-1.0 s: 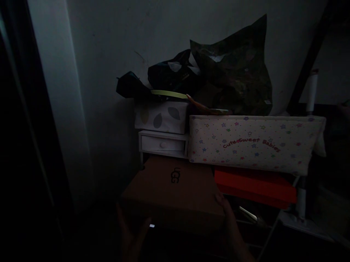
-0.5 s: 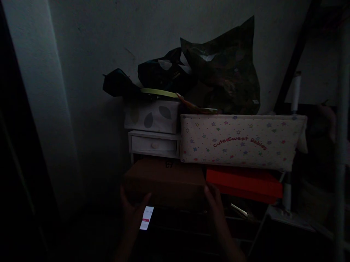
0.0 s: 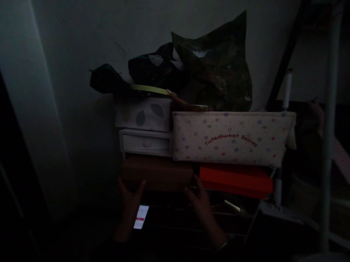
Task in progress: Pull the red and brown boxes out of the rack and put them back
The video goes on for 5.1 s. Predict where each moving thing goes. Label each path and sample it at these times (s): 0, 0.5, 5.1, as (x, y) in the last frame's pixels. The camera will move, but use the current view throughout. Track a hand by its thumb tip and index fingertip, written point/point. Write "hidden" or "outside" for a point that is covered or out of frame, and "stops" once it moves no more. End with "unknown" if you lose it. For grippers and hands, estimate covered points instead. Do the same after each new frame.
red shoe box: (236, 180) (235, 181) (259, 215)
right hand: (187, 187)/(193, 173) (220, 189)/(226, 171) outside/(323, 237)

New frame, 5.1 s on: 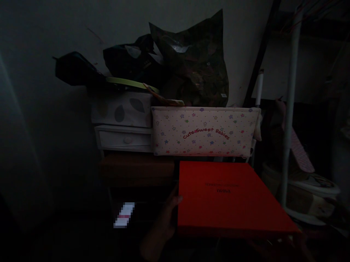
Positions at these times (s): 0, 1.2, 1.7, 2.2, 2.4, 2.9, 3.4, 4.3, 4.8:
red shoe box: (227, 199) (210, 177) (208, 171) stops
left hand: (180, 197)/(182, 183) (193, 207)/(188, 187) (191, 199)/(188, 181) (186, 199)/(187, 184) (177, 207)/(181, 198) (167, 204)/(168, 203) (170, 198)/(169, 192) (169, 196)/(170, 187) (170, 200)/(171, 187)
right hand: (283, 230)/(275, 211) (238, 177)/(235, 178) unknown

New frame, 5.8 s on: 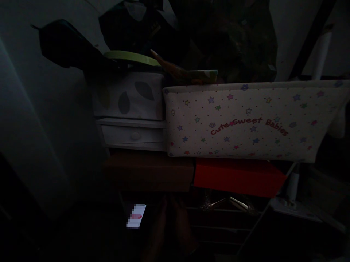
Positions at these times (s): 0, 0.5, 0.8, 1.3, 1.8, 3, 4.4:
left hand: (165, 204)/(166, 200) (177, 203)/(174, 193) (180, 204)/(176, 191) (180, 200)/(174, 192) (181, 203)/(174, 193) (205, 209)/(202, 198) (208, 210)/(203, 198)
right hand: (174, 208)/(170, 194) (181, 203)/(179, 192) (184, 201)/(181, 191) (183, 200)/(182, 189) (184, 203)/(183, 189) (211, 201)/(213, 190) (210, 195)/(211, 187)

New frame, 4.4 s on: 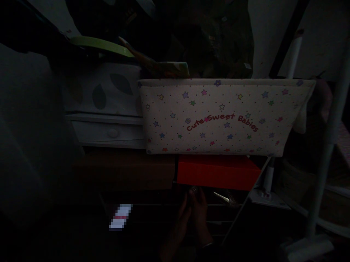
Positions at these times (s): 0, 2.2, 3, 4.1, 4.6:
glittery gold-heeled shoe: (225, 198) (206, 195) (202, 193) stops
left hand: (190, 206)/(187, 194) (204, 216)/(202, 200) (202, 220)/(201, 201) (187, 217)/(190, 219) unknown
right hand: (192, 191)/(195, 184) (207, 192)/(215, 188) (201, 193)/(206, 186) (187, 226)/(190, 232) unknown

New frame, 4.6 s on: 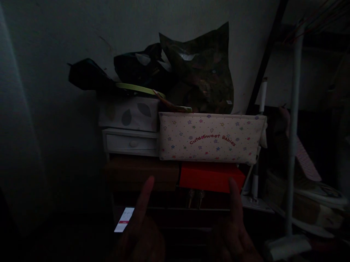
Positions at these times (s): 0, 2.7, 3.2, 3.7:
red shoe box: (211, 177) (227, 193) (218, 179) (218, 179)
right hand: (250, 257)/(231, 186) (246, 209)/(243, 200) (182, 196)/(182, 185) (162, 183)/(157, 169)

